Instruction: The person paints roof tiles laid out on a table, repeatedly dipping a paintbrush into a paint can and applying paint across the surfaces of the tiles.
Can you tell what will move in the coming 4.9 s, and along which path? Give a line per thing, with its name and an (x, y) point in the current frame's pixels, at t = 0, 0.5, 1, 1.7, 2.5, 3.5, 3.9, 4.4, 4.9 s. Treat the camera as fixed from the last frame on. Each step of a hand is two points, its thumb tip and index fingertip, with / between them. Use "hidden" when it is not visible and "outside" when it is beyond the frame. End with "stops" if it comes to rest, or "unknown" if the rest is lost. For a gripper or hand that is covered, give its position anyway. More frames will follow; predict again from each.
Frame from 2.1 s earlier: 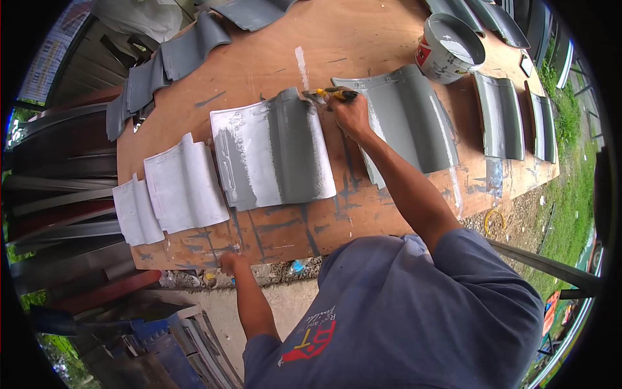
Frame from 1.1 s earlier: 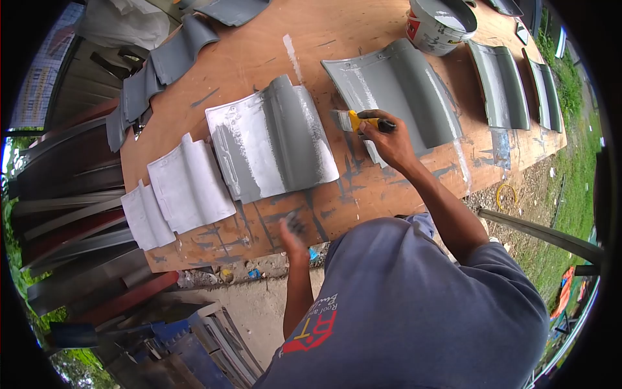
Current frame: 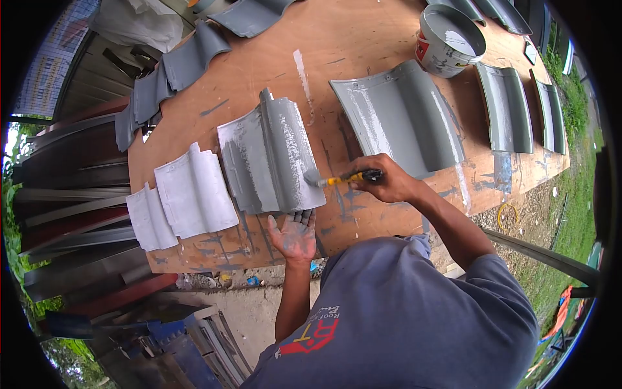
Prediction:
yellow-handled paintbrush: (339, 180) (303, 84) (326, 94) (313, 90) (329, 156) (323, 195) (350, 191) (362, 187) (361, 204)
right hand: (355, 186)/(348, 177) (311, 92)/(308, 84) (334, 93)/(333, 95) (314, 78)/(316, 84) (342, 160)/(337, 154) (324, 191)/(326, 191) (352, 187)/(354, 188) (365, 186)/(365, 184) (366, 205)/(364, 200)

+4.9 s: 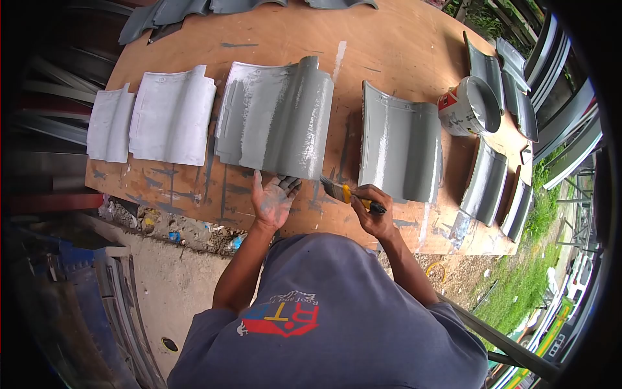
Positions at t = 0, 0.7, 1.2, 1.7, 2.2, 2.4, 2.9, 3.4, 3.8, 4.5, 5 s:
yellow-handled paintbrush: (350, 195) (355, 146) (331, 177) (317, 180) (340, 122) (348, 120) (348, 161) (359, 88) (335, 176) (339, 99) (334, 148)
left hand: (253, 170)/(289, 167) (254, 171)/(289, 171) (267, 170)/(300, 175) (212, 197)/(219, 194) (225, 194)/(218, 192) stops
right hand: (354, 199)/(354, 193) (360, 152)/(361, 147) (335, 188)/(334, 175) (319, 185)/(317, 178) (346, 128)/(346, 118) (351, 130)/(352, 119) (352, 170)/(350, 160) (357, 94)/(359, 83) (340, 185)/(337, 176) (342, 109)/(340, 100) (339, 152)/(338, 144)

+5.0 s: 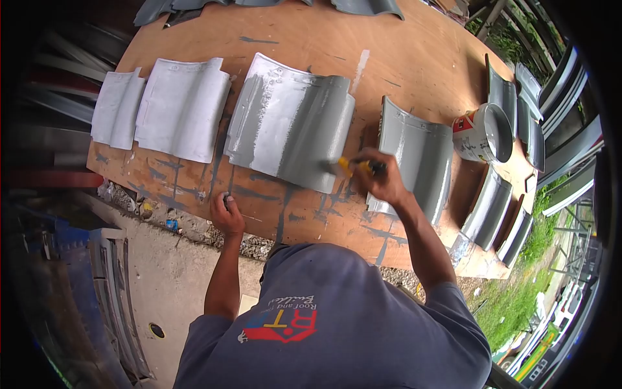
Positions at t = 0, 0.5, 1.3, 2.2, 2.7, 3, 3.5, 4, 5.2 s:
yellow-handled paintbrush: (350, 165) (310, 161) (517, 136) (514, 143) (399, 94) (287, 60) (304, 56) (275, 52) (307, 59)
left hand: (230, 196)/(225, 193) (229, 198)/(223, 194) (229, 197)/(224, 194) (192, 194)/(184, 195) (182, 194)/(170, 194) stops
right hand: (354, 170)/(354, 161) (314, 162)/(305, 152) (527, 130)/(522, 140) (525, 148)/(518, 154) (414, 90)/(409, 90) (289, 53)/(291, 55) (300, 59)/(307, 60) (278, 45)/(280, 49) (302, 62)/(307, 64)

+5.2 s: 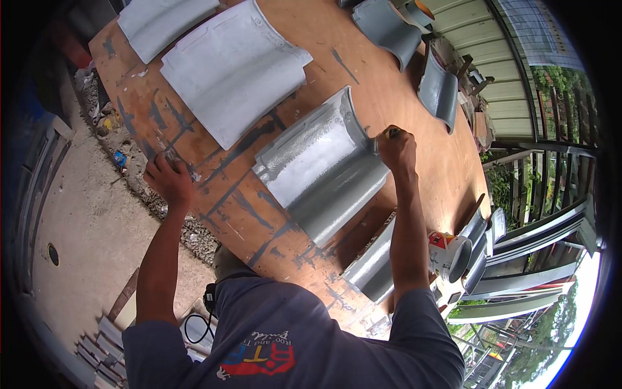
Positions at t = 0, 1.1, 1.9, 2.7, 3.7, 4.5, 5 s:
yellow-handled paintbrush: (389, 134) (342, 129) (342, 131) (361, 124) (371, 115) (372, 117) (374, 123)
right hand: (384, 134)/(385, 137) (338, 134)/(340, 125) (342, 133)/(344, 124) (352, 133)/(353, 122) (370, 121)/(374, 115) (371, 118)/(373, 115) (371, 124)/(376, 130)

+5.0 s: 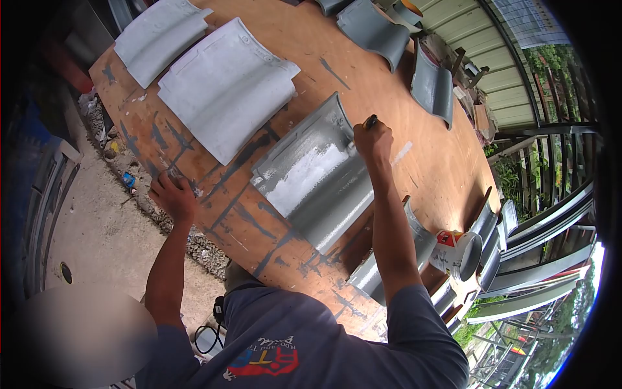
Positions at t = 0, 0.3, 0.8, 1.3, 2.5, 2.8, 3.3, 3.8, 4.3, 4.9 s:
yellow-handled paintbrush: (365, 125) (364, 118) (359, 146) (310, 195) (286, 217) (301, 202) (293, 230) (266, 205) (275, 202) (317, 164)
right hand: (362, 127)/(368, 132) (372, 114)/(368, 116) (356, 148)/(358, 146) (312, 192)/(316, 185) (287, 220)/(287, 211) (300, 202)/(302, 196) (299, 232)/(290, 226) (279, 214)/(265, 204) (278, 206)/(273, 200) (320, 165)/(321, 158)

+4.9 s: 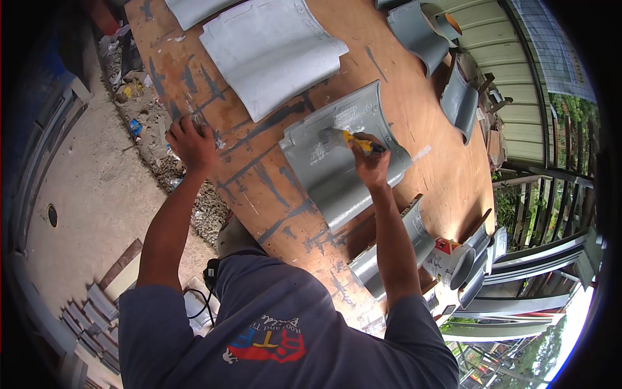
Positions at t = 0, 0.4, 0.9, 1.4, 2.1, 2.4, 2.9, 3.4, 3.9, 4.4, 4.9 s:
yellow-handled paintbrush: (351, 141) (354, 139) (359, 133) (324, 168) (375, 130) (297, 190) (265, 197) (258, 155) (250, 143) (237, 176) (258, 207)
right hand: (354, 143)/(356, 136) (354, 142)/(357, 136) (362, 136)/(364, 131) (324, 174)/(325, 166) (374, 131)/(378, 127) (298, 193)/(299, 184) (270, 193)/(270, 190) (260, 164)/(258, 158) (242, 140)/(246, 135) (240, 168)/(236, 166) (267, 211)/(268, 207)

